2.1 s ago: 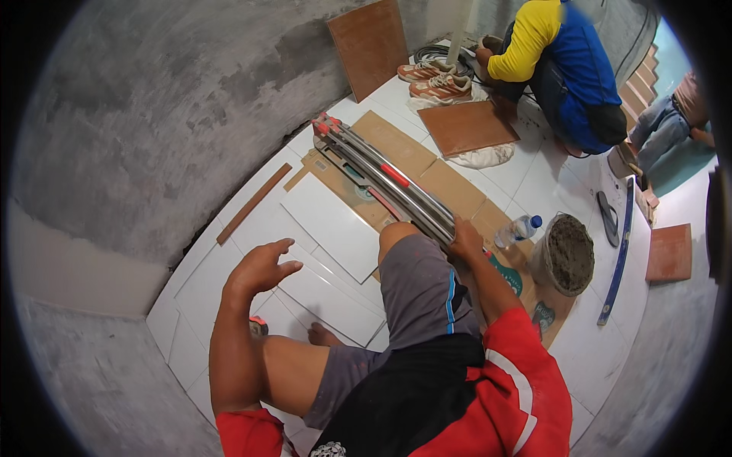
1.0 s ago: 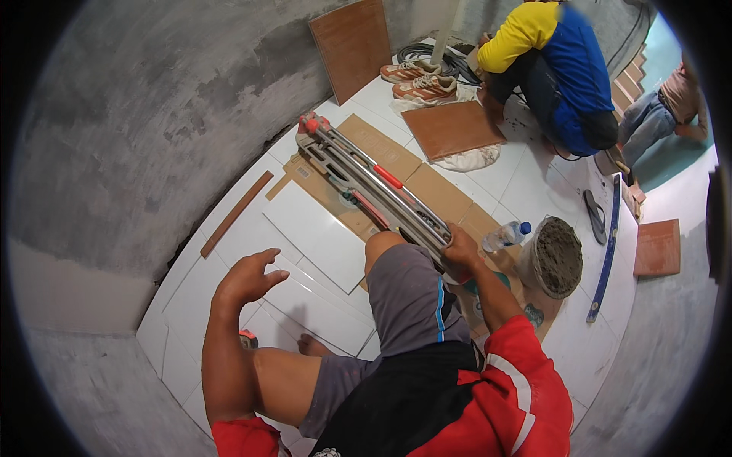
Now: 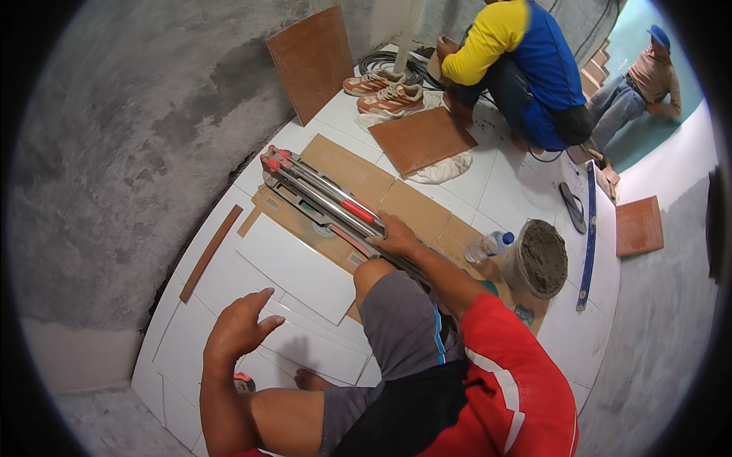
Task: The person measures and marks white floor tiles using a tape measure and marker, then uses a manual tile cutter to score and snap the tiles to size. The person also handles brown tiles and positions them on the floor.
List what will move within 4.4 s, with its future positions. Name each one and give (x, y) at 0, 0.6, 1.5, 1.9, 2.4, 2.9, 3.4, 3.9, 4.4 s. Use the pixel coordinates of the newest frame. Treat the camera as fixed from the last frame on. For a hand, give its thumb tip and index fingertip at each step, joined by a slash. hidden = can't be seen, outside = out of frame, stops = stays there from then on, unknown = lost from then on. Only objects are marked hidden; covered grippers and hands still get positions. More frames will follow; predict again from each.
manual tile cutter with red handle: (349, 217) (342, 216) (373, 233) (379, 240) (383, 238) (394, 237) stops
left hand: (282, 321)/(268, 293) (273, 309)/(262, 283) (271, 319)/(258, 292) (273, 319)/(260, 289) (281, 310)/(270, 283) (291, 307)/(278, 288) (310, 305)/(303, 281) stops
right hand: (370, 241)/(380, 213) (356, 224)/(355, 199) (385, 249)/(386, 221) (397, 253)/(397, 227) (386, 254)/(400, 226) (390, 253)/(400, 227) (394, 252)/(403, 229) (395, 252)/(405, 230) (388, 254)/(404, 230)

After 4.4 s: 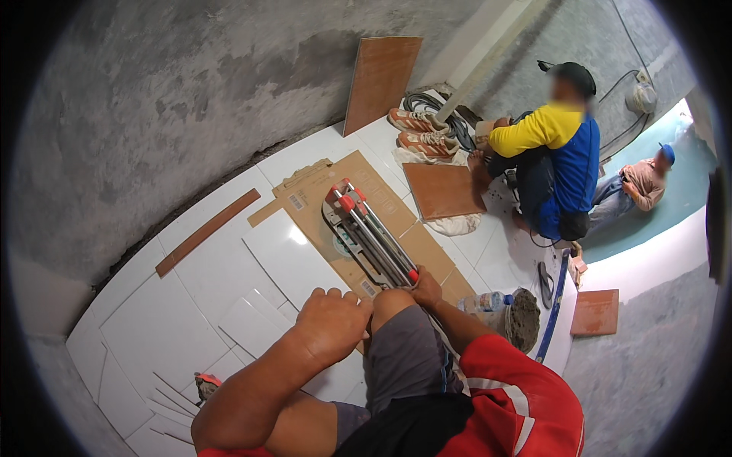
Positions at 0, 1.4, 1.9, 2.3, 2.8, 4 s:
stack of cut white tile pieces: (261, 327) (261, 327) (261, 327) (261, 327) (271, 341) (282, 344)
left hand: (363, 333)/(358, 309) (272, 305)/(258, 287) (250, 314)/(231, 291) (243, 321)/(224, 301) (250, 306)/(225, 291) (281, 356)/(282, 371)
right hand: (400, 289)/(416, 270) (379, 307)/(378, 283) (334, 376)/(336, 362) (335, 349)/(331, 349) (331, 348)/(329, 348) (321, 356)/(331, 355)

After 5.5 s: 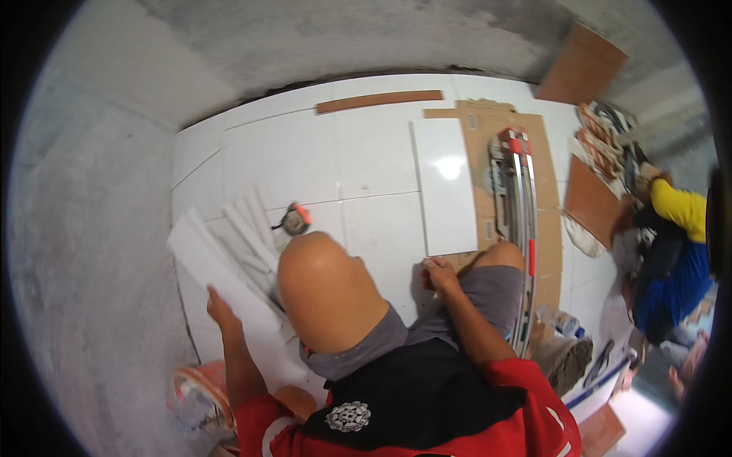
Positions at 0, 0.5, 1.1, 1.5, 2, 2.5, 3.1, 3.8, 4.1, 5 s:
stack of cut white tile pieces: (225, 274) (247, 299) (249, 288) (246, 296) (234, 283) stops
orange and black tape measure: (296, 218) (296, 218) (296, 218) (296, 218) (296, 218) (291, 210) (266, 211) (308, 219) (311, 218) (318, 216)
white tile strip: hidden hidden hidden hidden hidden hidden (248, 206) (248, 206) (248, 206) (267, 236)
left hand: (208, 283)/(222, 287) (231, 308)/(244, 321) (245, 303)/(243, 309) (245, 300)/(237, 309) (291, 242)/(271, 229) (307, 220)/(285, 198) (270, 212)/(260, 200) (319, 231)/(291, 204) (295, 228)/(288, 202) (281, 215)/(286, 204)
right hand: (425, 261)/(423, 265) (426, 257)/(425, 263) (428, 260)/(427, 265) (430, 258)/(429, 264) (426, 259)/(425, 264) (422, 258)/(420, 265) (422, 260)/(421, 266) (320, 220)/(332, 215) (301, 219)/(315, 214) (308, 215)/(319, 213)

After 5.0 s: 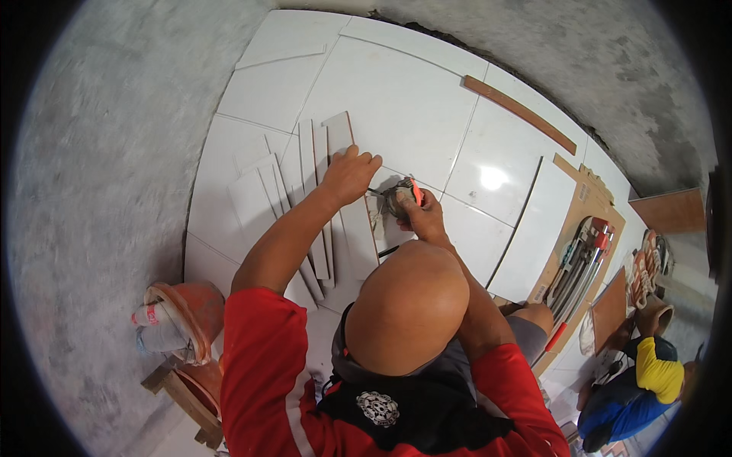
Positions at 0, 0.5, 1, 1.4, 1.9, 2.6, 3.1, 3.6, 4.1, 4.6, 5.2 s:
orange and black tape measure: (406, 198) (409, 206) (483, 231) (496, 282) (490, 280) (483, 276) (490, 281) (497, 285) (500, 269) (645, 215) (608, 293)
white tile strip: (353, 203) (348, 212) (325, 213) (336, 198) (336, 198) (336, 198) (336, 198) (336, 198) hidden hidden hidden
black and white marker: (388, 251) (388, 251) (388, 251) hidden hidden hidden (568, 271) (578, 370) (543, 369) (541, 363) (571, 365)
left hand: (364, 173)/(374, 164) (374, 187)/(360, 187) (351, 187)/(338, 189) (372, 233)/(371, 226) (396, 275)/(395, 270) (408, 256)/(404, 253) (561, 267)/(558, 257) (490, 288)/(505, 262) (485, 276)/(507, 253) (628, 220)/(652, 199) (591, 303)/(613, 278)
right hand: (399, 193)/(406, 194) (408, 199)/(413, 198) (490, 227)/(486, 223) (502, 279)/(497, 275) (490, 275)/(491, 275) (485, 280)/(497, 274) (558, 276)/(545, 243) (571, 344)/(569, 335) (536, 355)/(540, 354) (534, 351)/(538, 350) (561, 352)/(565, 346)

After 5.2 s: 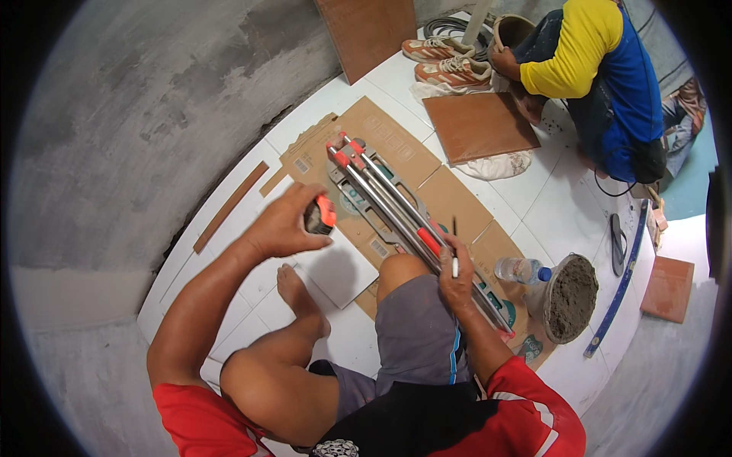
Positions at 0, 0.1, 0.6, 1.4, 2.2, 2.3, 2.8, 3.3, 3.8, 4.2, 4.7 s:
orange and black tape measure: (320, 215) (346, 214) (358, 211) (371, 244) (373, 251) (375, 251) (377, 244) (383, 243) (387, 245) (384, 251) (359, 269)
black and white marker: (455, 249) (439, 244) (379, 220) (390, 243) hidden hidden hidden hidden (408, 249) (400, 251) (370, 257)
left hand: (325, 243)/(323, 191) (353, 245)/(349, 191) (358, 232)/(355, 184) (295, 229)/(288, 232) (303, 253)/(295, 249) (300, 252)/(292, 248) (278, 198)/(280, 190) (368, 275)/(393, 219) (391, 267)/(395, 222) (379, 244)/(368, 232) (344, 229)/(334, 228)
right hand: (444, 249)/(446, 236) (428, 236)/(425, 223) (366, 206)/(358, 198) (379, 236)/(368, 225) (385, 240)/(369, 231) (387, 239)/(371, 230) (386, 235)/(373, 222) (391, 230)/(377, 217) (404, 241)/(389, 228) (388, 251)/(387, 230) (354, 275)/(358, 249)

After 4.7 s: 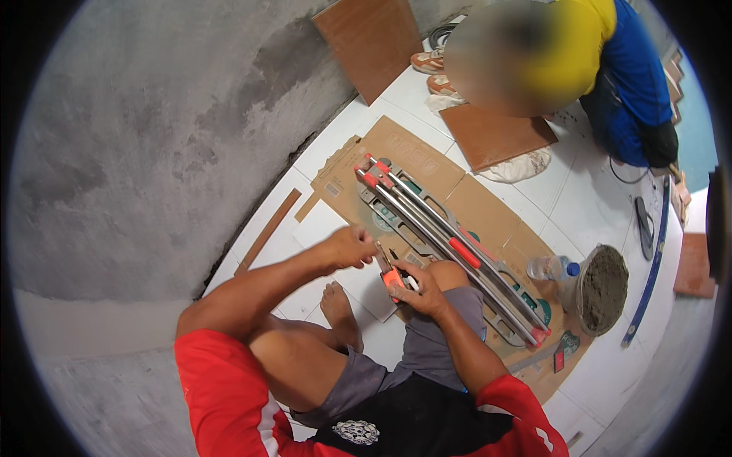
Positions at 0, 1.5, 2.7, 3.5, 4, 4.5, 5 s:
orange and black tape measure: (396, 284) (334, 203) (342, 192) (339, 190) (336, 193) stops
black and white marker: (405, 272) (329, 168) (416, 176) (426, 194) (424, 194) (429, 198) (430, 198)
left hand: (377, 248)/(368, 248) (316, 193)/(323, 193) (324, 181)/(332, 181) (319, 179)/(329, 180) (317, 181)/(328, 182) stops
right hand: (391, 290)/(392, 266) (320, 182)/(323, 163) (408, 176)/(412, 174) (419, 192)/(425, 191) (419, 194)/(423, 193) (424, 197)/(429, 197) (426, 198)/(430, 198)

